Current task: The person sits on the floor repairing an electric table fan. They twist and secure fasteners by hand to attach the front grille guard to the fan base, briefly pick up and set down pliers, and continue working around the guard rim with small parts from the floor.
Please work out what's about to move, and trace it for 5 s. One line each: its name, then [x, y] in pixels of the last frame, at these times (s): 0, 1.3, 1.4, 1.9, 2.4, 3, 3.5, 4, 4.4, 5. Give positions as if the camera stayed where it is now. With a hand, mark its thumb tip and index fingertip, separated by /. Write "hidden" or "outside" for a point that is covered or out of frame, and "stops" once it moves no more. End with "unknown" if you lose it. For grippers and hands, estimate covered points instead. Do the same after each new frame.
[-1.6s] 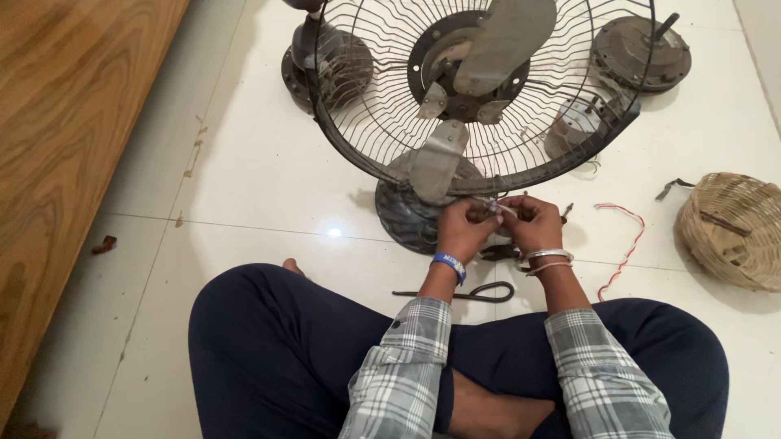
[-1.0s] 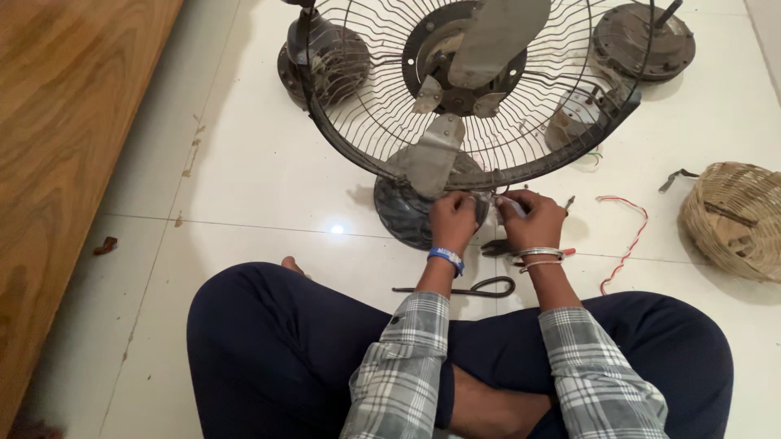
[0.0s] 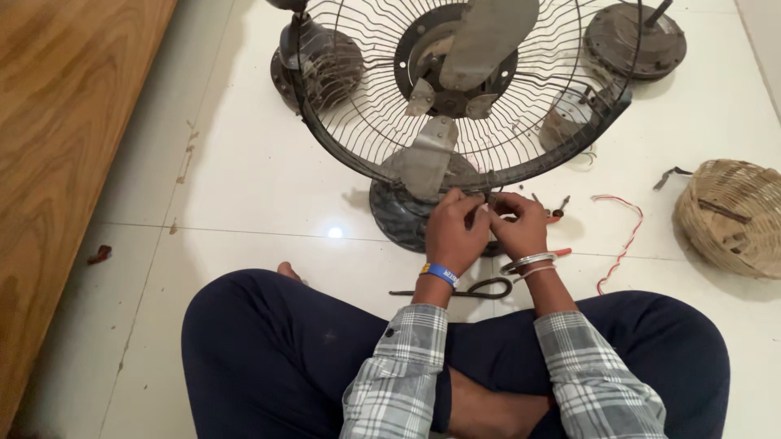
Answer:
left hand: [486, 207]/[484, 199] [477, 205]/[472, 203] [473, 203]/[469, 204] [475, 207]/[472, 206] [474, 204]/[473, 204] [476, 201]/[470, 201] [475, 196]/[472, 201] [469, 190]/[468, 198] [475, 200]/[473, 202] [477, 198]/[473, 199]
right hand: [486, 208]/[489, 198] [488, 195]/[484, 209] [486, 196]/[482, 210] [480, 197]/[477, 211] [480, 200]/[475, 214] [485, 203]/[480, 206] stops

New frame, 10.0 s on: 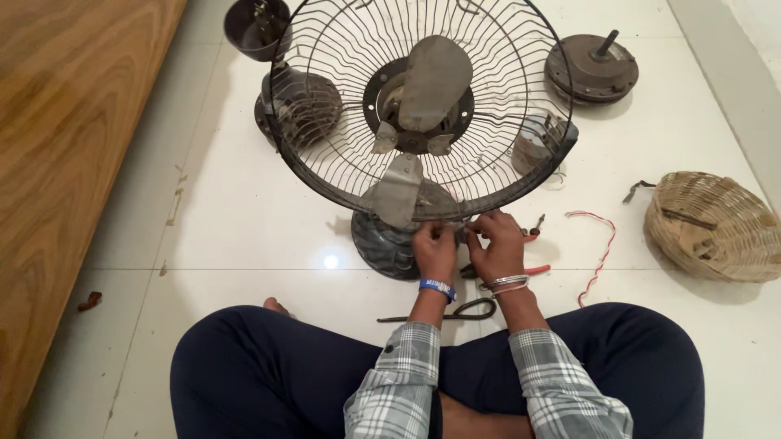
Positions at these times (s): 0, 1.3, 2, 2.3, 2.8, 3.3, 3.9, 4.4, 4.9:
left hand: [451, 218]/[452, 220] [448, 227]/[447, 228] [448, 220]/[448, 220] [445, 219]/[445, 221] [453, 231]/[453, 233] [450, 228]/[451, 229] [453, 232]/[454, 232] [459, 236]/[457, 233] [466, 236]/[463, 236]

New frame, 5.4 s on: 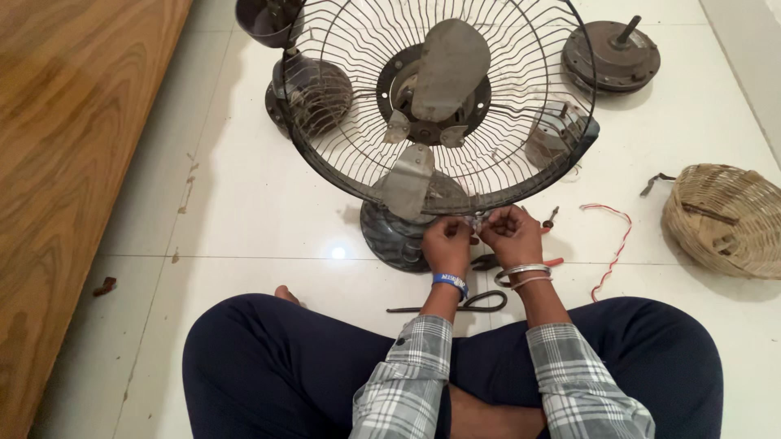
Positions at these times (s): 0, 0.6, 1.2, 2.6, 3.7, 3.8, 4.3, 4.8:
right hand: [478, 226]/[487, 217] [478, 238]/[484, 214] [484, 227]/[483, 233] [473, 231]/[476, 226] [485, 225]/[491, 219] [487, 222]/[489, 220] [495, 215]/[491, 222] [493, 223]/[486, 226]

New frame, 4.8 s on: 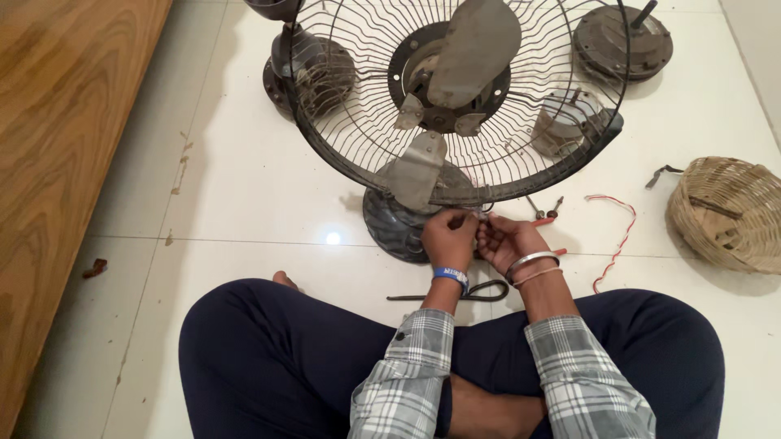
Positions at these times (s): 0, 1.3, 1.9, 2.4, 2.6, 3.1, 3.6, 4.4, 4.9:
right hand: [491, 212]/[484, 215] [477, 219]/[483, 218] [475, 224]/[481, 219] [475, 224]/[482, 223] [481, 220]/[483, 221] [482, 216]/[476, 219] [478, 217]/[474, 220] [474, 225]/[476, 219] [480, 218]/[475, 221]

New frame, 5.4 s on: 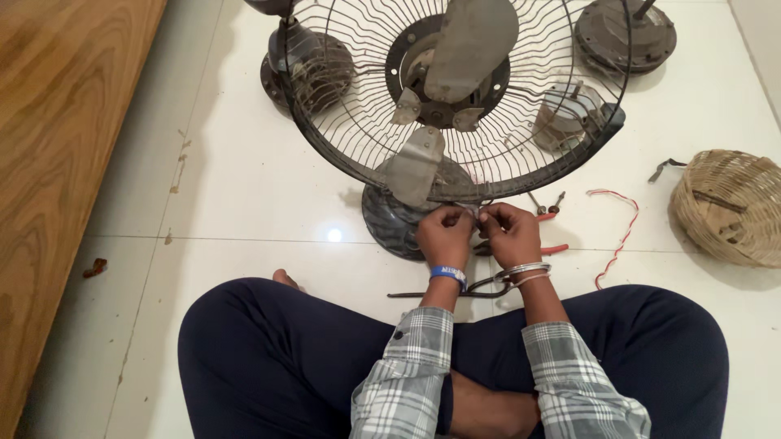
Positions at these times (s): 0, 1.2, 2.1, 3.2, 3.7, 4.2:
left hand: [468, 211]/[465, 213] [470, 212]/[467, 213] [471, 211]/[470, 217] [464, 217]/[455, 221] [467, 210]/[467, 218] [459, 221]/[454, 224]

